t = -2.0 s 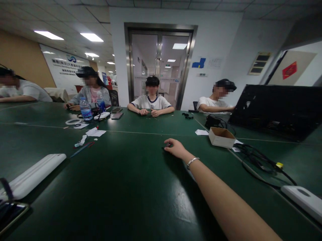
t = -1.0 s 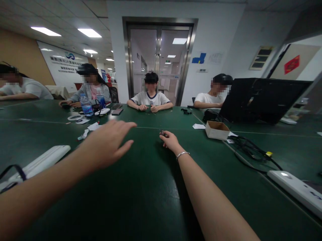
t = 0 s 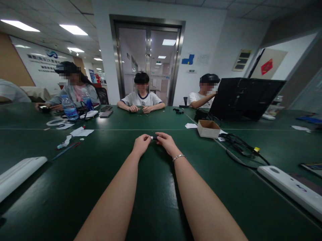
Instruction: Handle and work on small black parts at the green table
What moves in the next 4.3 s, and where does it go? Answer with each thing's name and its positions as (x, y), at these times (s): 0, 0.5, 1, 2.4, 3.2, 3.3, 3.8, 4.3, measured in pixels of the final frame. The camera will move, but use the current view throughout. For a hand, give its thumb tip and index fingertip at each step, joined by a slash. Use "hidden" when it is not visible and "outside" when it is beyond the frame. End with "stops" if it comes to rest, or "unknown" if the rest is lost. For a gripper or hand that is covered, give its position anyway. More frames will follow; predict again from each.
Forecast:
left hand: (150, 137)/(151, 139) (150, 133)/(150, 140) (149, 133)/(150, 142) (153, 136)/(152, 135) (151, 135)/(149, 132) stops

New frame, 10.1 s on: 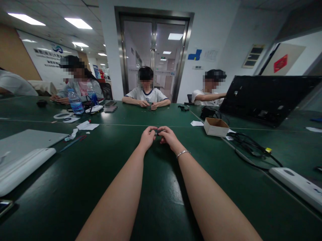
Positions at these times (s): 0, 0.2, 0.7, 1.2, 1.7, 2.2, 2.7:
right hand: (158, 132)/(158, 130) (159, 128)/(159, 131) (162, 130)/(162, 128) (162, 132)/(162, 129) (163, 133)/(162, 130) (163, 134)/(162, 131) (156, 139)/(159, 134)

